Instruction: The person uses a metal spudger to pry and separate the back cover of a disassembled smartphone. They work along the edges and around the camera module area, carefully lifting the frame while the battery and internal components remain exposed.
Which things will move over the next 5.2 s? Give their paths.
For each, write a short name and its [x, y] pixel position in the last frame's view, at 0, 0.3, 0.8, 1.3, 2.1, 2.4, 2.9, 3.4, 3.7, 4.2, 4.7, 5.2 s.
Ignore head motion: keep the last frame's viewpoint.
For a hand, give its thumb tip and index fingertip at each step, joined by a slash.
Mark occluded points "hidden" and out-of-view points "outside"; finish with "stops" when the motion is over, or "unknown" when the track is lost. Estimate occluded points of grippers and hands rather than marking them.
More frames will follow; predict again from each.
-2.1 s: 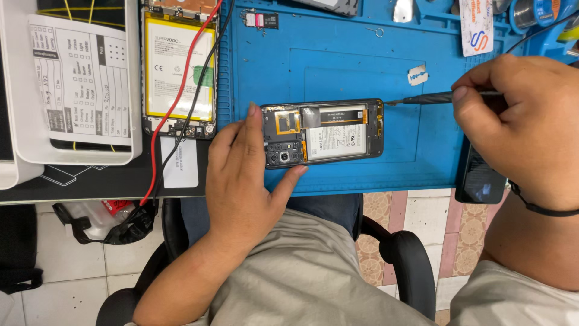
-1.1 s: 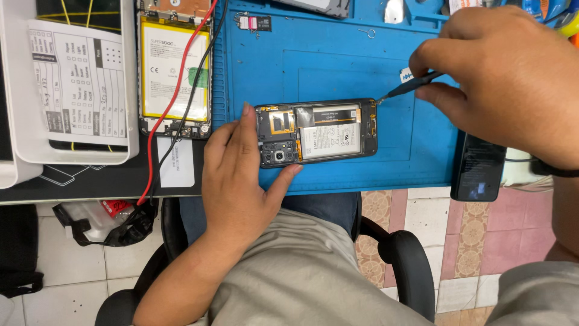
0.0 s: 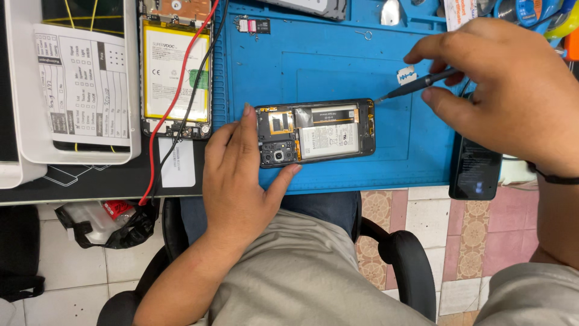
metal spudger with twisted handle: [422, 82] [425, 94] [415, 104] [425, 109] [423, 123] [417, 129] [411, 126] [408, 126] [408, 127] [400, 128] hidden hidden
right hand: [422, 94]/[410, 55] [436, 101]/[443, 83] [425, 96]/[428, 101] [435, 101]/[444, 109] [433, 117]/[451, 119] [419, 133]/[430, 123] [420, 127]/[430, 115] [418, 124]/[435, 120] [417, 123]/[434, 121] [403, 133]/[436, 123] [424, 130]/[430, 121] [404, 136]/[418, 122]

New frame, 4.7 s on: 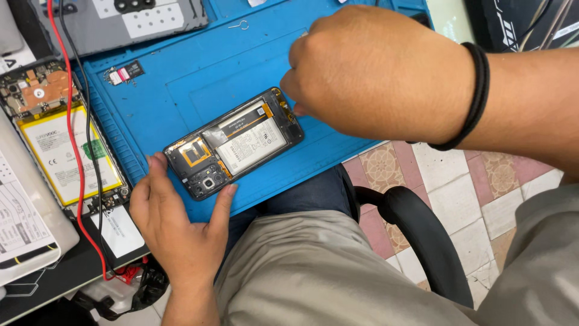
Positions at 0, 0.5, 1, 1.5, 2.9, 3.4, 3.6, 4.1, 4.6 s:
right hand: [325, 100]/[328, 88] [300, 118]/[311, 97] [302, 130]/[287, 99] [313, 122]/[291, 85] [352, 113]/[352, 102] [325, 129]/[352, 119] [339, 129]/[322, 119] [341, 120]/[323, 107] [333, 113]/[312, 96]

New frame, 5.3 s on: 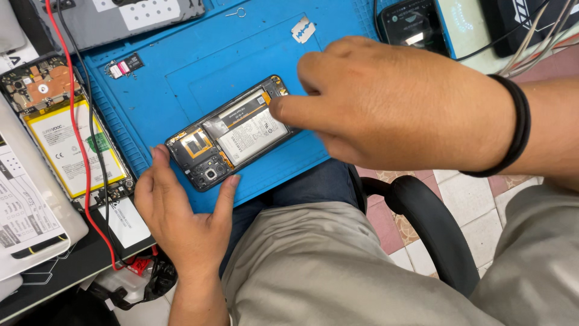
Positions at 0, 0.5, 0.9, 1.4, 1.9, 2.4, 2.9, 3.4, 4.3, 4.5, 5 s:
metal spudger with twisted handle: hidden hidden [315, 113] [337, 88] [351, 84] [347, 78] [347, 80] [330, 84] [310, 92] [305, 95] [299, 100]
left hand: [235, 179]/[154, 149] [237, 179]/[153, 149] [237, 179]/[155, 147] [234, 179]/[153, 148] [231, 181]/[150, 151] [227, 180]/[147, 155] [227, 184]/[147, 158] [226, 185]/[140, 164] [235, 175]/[149, 148] stops
right hand: [335, 126]/[291, 109] [335, 117]/[285, 97] [335, 116]/[322, 109] [355, 87]/[352, 75] [377, 89]/[368, 71] [370, 74]/[367, 64] [367, 75]/[361, 65] [351, 72]/[348, 67] [323, 91]/[319, 80] [319, 86]/[319, 81] [315, 93]/[317, 83]

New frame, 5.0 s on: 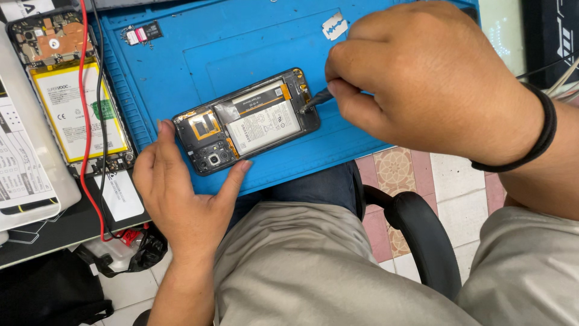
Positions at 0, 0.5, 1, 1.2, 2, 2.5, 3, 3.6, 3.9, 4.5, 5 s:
metal spudger with twisted handle: [323, 96] hidden hidden hidden hidden [310, 97] [349, 96] [327, 121] [324, 121] [319, 121] [317, 120]
right hand: [341, 91]/[345, 81] [324, 109]/[337, 86] [331, 98]/[340, 91] [310, 99]/[319, 90] [325, 94]/[330, 82] [316, 98]/[310, 79] [362, 100]/[363, 82] [349, 131]/[352, 119] [339, 132]/[340, 113] [352, 121]/[308, 108] [343, 142]/[309, 108]

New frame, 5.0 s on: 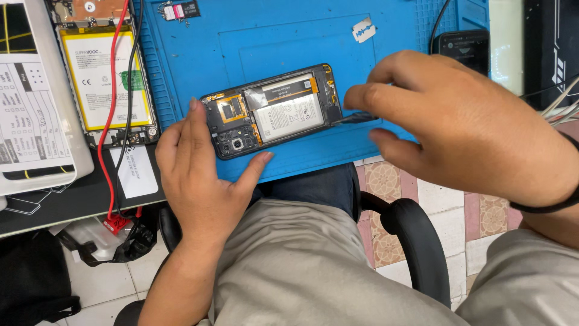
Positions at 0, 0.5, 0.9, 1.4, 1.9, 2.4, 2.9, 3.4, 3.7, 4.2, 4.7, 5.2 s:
metal spudger with twisted handle: [362, 117] [388, 124] [378, 132] [377, 133] [384, 127] [379, 99] [353, 87] [353, 87] [353, 87] [359, 94] [394, 79] [381, 112]
left hand: [268, 154]/[193, 102] [272, 158]/[199, 104] [272, 156]/[199, 103] [272, 156]/[202, 103] [273, 156]/[201, 105] [272, 155]/[201, 103] [272, 157]/[200, 107] [267, 150]/[165, 101] [265, 149]/[170, 99] [266, 151]/[178, 102] stops
right hand: [379, 142]/[354, 105] [396, 118]/[397, 117] [392, 132]/[389, 123] [391, 131]/[388, 124] [393, 130]/[392, 121] [386, 113]/[392, 103] [339, 131]/[318, 106] [332, 132]/[309, 109] [334, 133]/[313, 117] [363, 111]/[363, 86] [417, 91]/[423, 75] [399, 107]/[405, 95]

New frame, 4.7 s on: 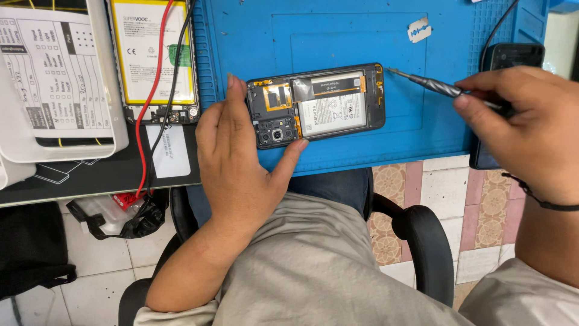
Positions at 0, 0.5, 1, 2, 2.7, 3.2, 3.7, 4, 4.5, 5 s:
metal spudger with twisted handle: [443, 88] [432, 120] [430, 120] [412, 124] [416, 134] [414, 135] [435, 103] [428, 97] stops
right hand: [463, 104]/[473, 88] [449, 118]/[460, 106] [449, 116]/[457, 105] [425, 126]/[430, 115] [436, 139]/[435, 125] [432, 138]/[432, 125] [444, 120]/[449, 110] [406, 123]/[406, 113] [375, 141]/[357, 110] [375, 133]/[361, 113]

